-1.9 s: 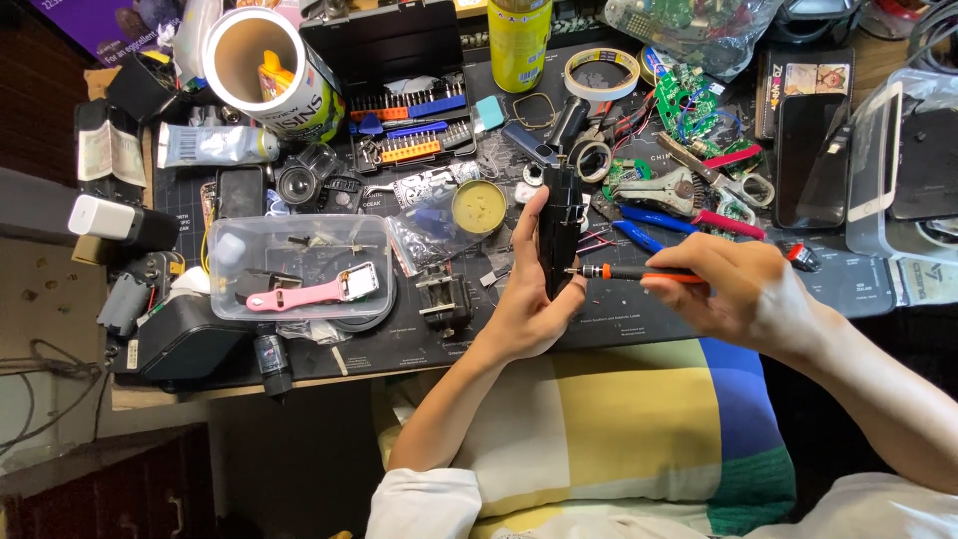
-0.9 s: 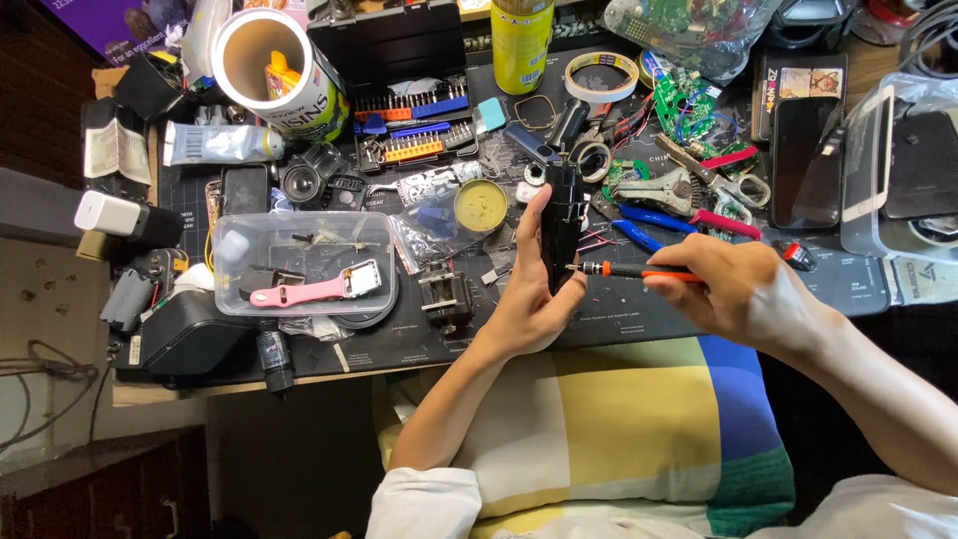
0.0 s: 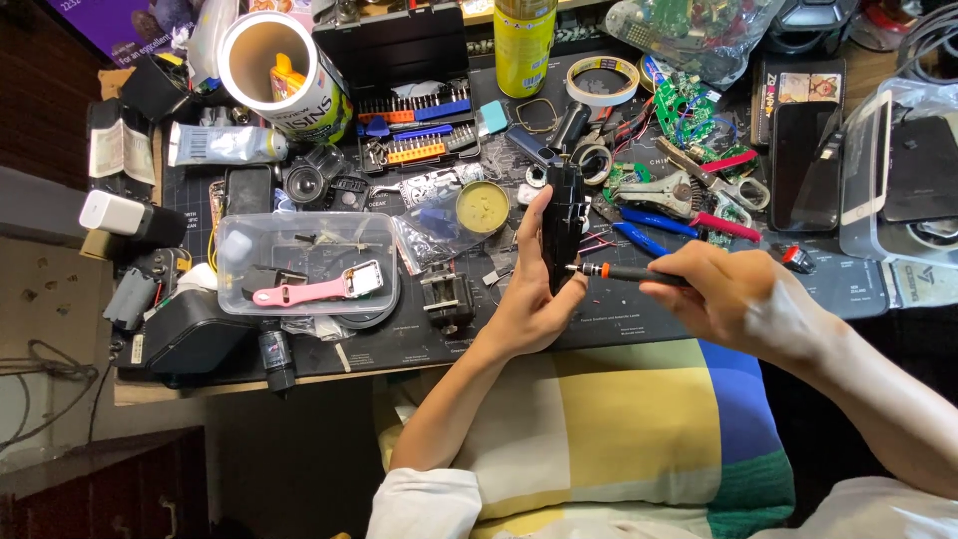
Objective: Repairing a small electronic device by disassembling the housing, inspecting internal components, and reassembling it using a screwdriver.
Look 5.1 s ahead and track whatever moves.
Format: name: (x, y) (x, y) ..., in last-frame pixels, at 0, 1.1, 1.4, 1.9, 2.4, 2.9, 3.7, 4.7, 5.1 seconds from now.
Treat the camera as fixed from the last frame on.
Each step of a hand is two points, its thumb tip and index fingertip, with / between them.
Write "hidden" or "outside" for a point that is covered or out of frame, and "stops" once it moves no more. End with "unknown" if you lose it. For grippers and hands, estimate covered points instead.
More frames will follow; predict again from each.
black cylindrical electronic device: (561, 226) (563, 227) (561, 227) (562, 227) (559, 227) (563, 226) (553, 218) (546, 228) (594, 214)
orange and black screwdriver: (636, 274) (637, 274) (637, 275) (637, 276) (632, 278) (638, 275) (641, 271) (844, 405) (797, 414)
left hand: (582, 271)/(550, 192) (582, 274)/(552, 194) (581, 272)/(550, 192) (578, 272)/(547, 194) (579, 271)/(542, 192) (580, 273)/(538, 197) (572, 265)/(528, 183) (565, 239)/(553, 199) (619, 233)/(599, 195)
right hand: (654, 291)/(656, 262) (659, 292)/(655, 268) (653, 293)/(660, 265) (651, 295)/(658, 261) (648, 300)/(658, 269) (657, 286)/(665, 271) (646, 267)/(644, 264) (790, 371)/(822, 349) outside

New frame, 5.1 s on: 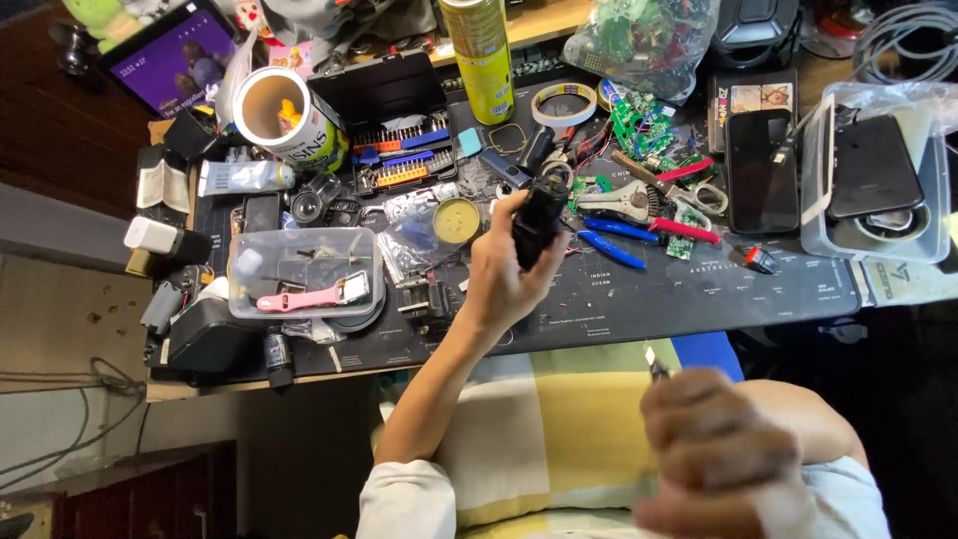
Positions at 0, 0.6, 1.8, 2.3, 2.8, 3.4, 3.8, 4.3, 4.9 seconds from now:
black cylindrical electronic device: (537, 222) (555, 225) (541, 253) (513, 233) (390, 183) (185, 298) (179, 334) (271, 273) (242, 294)
orange and black screwdriver: (662, 377) (598, 265) (573, 265) (677, 207) (628, 266) (638, 278) (635, 264) (681, 270) hidden
left hand: (561, 238)/(540, 205) (559, 244)/(538, 210) (544, 275)/(540, 234) (524, 259)/(503, 216) (420, 203)/(393, 188) (226, 312)/(215, 269) (200, 296)/(170, 310) (303, 290)/(268, 254) (277, 310)/(260, 266)
right hand: (653, 493)/(633, 492) (571, 233)/(567, 222) (564, 253)/(575, 245) (662, 190)/(679, 207) (621, 274)/(625, 270) (636, 265)/(647, 267) (630, 260)/(630, 258) (671, 260)/(664, 251) (613, 269)/(605, 237)

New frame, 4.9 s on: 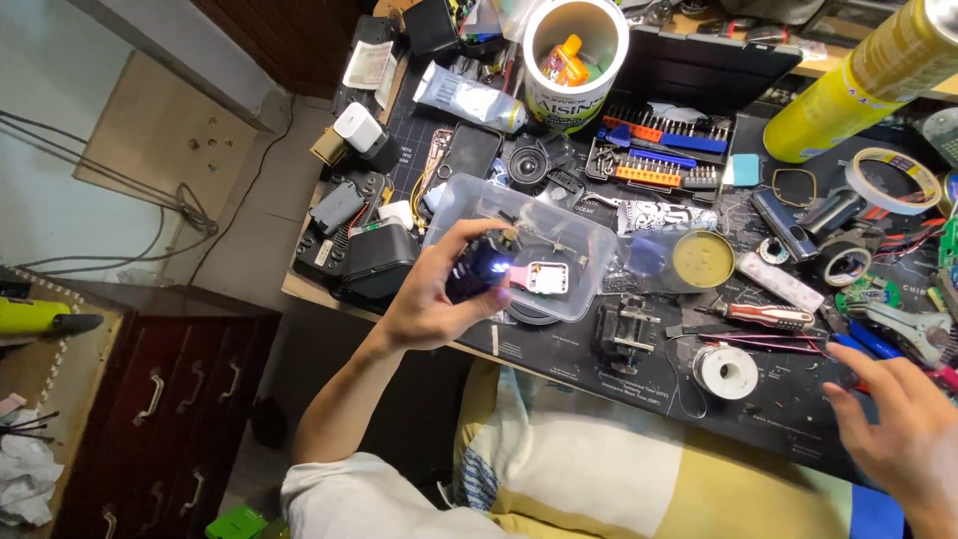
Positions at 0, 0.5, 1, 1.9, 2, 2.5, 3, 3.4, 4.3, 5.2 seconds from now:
black cylindrical electronic device: (481, 265) (463, 348) (615, 505) (444, 341) (427, 336) (410, 326) (400, 327) (405, 320) (409, 313) (680, 324)
black plastic housing cover: hidden hidden hidden hidden hidden hidden hidden hidden (472, 238) (773, 265)
smartwatch with pink strap: (530, 277) (530, 277) (530, 277) (530, 277) (530, 277) (530, 277) (504, 264) (495, 244) (490, 220) (490, 220)
left hand: (513, 300)/(511, 241) (478, 370)/(468, 304) outside/(675, 445) (421, 352)/(459, 303) (400, 346)/(440, 297) (384, 327)/(418, 286) (361, 331)/(405, 280) (367, 325)/(409, 277) (397, 321)/(416, 269) (683, 309)/(701, 279)
right hand: (828, 380)/(836, 342) (822, 384)/(828, 332) (574, 250)/(568, 244) (550, 254)/(552, 235) (550, 256)/(554, 239) (534, 262)/(537, 231) (550, 271)/(558, 257) (543, 262)/(553, 255) (492, 263)/(486, 225) (769, 282)/(798, 226)

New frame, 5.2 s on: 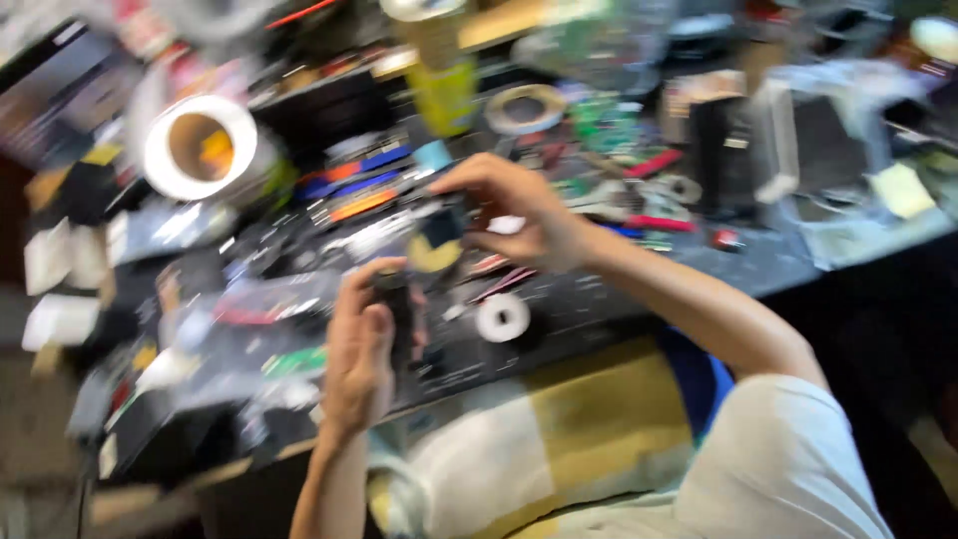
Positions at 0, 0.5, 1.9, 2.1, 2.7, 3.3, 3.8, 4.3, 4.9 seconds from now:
black cylindrical electronic device: (395, 314) (463, 209) (487, 228) (484, 225) (485, 224) (484, 212) stops
black plastic housing cover: (445, 225) (551, 134) (547, 191) (543, 198) (546, 199) (562, 188) (540, 202) (542, 189) (550, 183)
left hand: (369, 307)/(405, 265) (478, 223)/(465, 178) (516, 249)/(493, 195) (506, 247)/(492, 188) (499, 246)/(488, 189) (471, 233)/(473, 185) (470, 231)/(475, 193) (480, 243)/(478, 176) (485, 236)/(478, 189)
right hand: (456, 237)/(434, 188) (547, 167)/(556, 107) (551, 222)/(539, 158) (540, 224)/(537, 163) (540, 229)/(530, 170) (548, 223)/(556, 159) (538, 229)/(532, 169) (548, 192)/(511, 172) (559, 175)/(512, 170)

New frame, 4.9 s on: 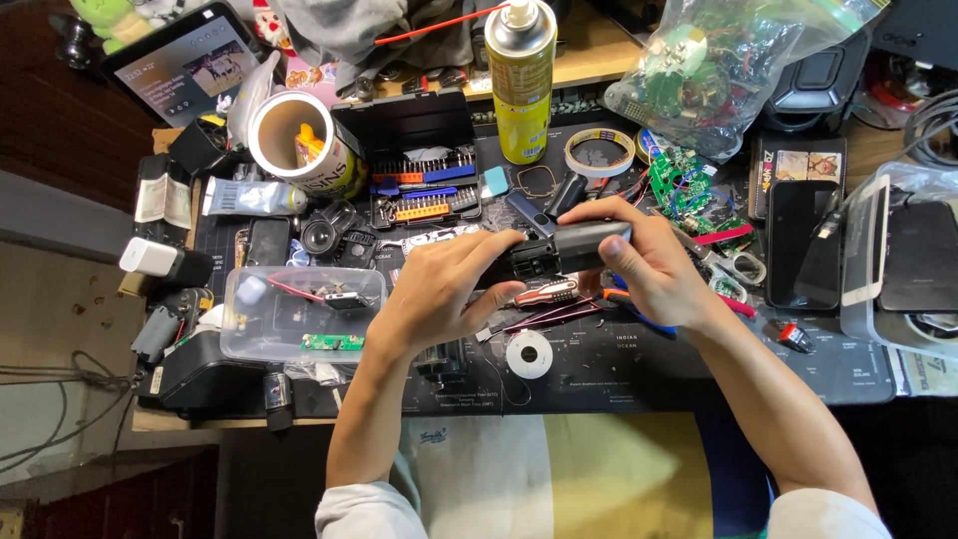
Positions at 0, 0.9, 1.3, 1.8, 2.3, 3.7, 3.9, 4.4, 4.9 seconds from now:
black cylindrical electronic device: (524, 259) (521, 273) (521, 275) (511, 284) (525, 298) (525, 332) (492, 374) (443, 387) (301, 420)
black plastic housing cover: (593, 246) (569, 265) (566, 267) (555, 293) (544, 307) (597, 316) (574, 356) (478, 386) (648, 329)
left hand: (519, 281)/(522, 234) (535, 294)/(533, 244) (535, 298)/(530, 240) (532, 318)/(538, 254) (506, 312)/(545, 294) (524, 402)/(526, 322) (486, 444)/(500, 363) (463, 448)/(473, 354) (335, 470)/(332, 415)
right hand: (602, 242)/(558, 224) (570, 264)/(539, 246) (568, 265)/(537, 246) (541, 330)/(551, 260) (531, 336)/(546, 263) (584, 359)/(587, 287) (589, 395)/(590, 311) (460, 420)/(417, 351) (623, 370)/(621, 302)

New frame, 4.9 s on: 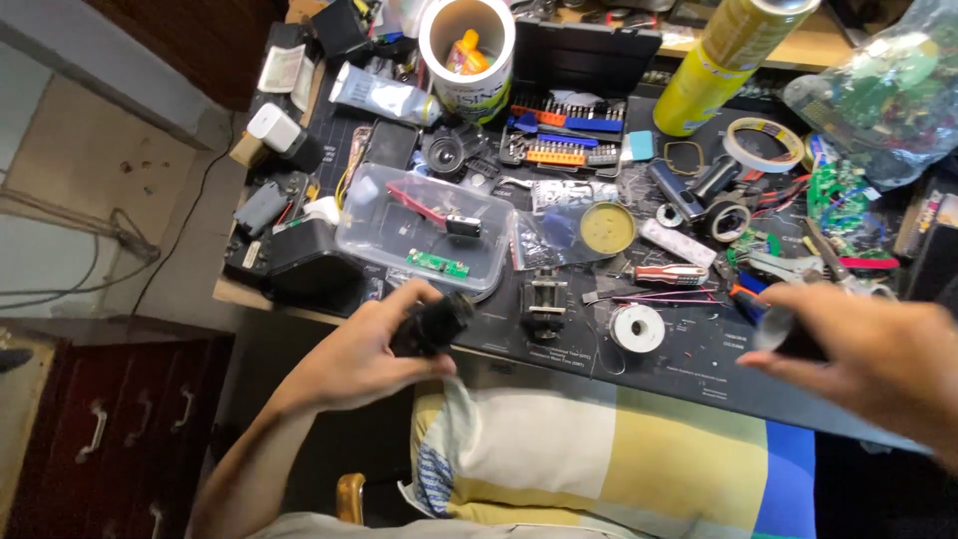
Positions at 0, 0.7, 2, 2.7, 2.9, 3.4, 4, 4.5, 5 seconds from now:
black cylindrical electronic device: (431, 326) (437, 324) (394, 373) (395, 347) (407, 341) (474, 333) (654, 302) (698, 266) (684, 248)
black plastic housing cover: (787, 334) (706, 330) stops
smartwatch with pink strap: (439, 216) (439, 216) (429, 239) (435, 247) stops
left hand: (459, 382)/(458, 330) (456, 352)/(453, 313) (407, 398)/(417, 358) (403, 368)/(417, 336) (417, 364)/(429, 332) (500, 358)/(485, 304) (658, 321)/(663, 276) (693, 258)/(723, 246) (691, 273)/(701, 212)
right hand: (746, 366)/(763, 300) (678, 340)/(694, 289) (463, 253)/(455, 234) (465, 231)/(476, 223) (466, 227)/(466, 215) (542, 274)/(538, 263) (771, 322)/(752, 299) (781, 290)/(787, 276) (791, 258)/(787, 247)

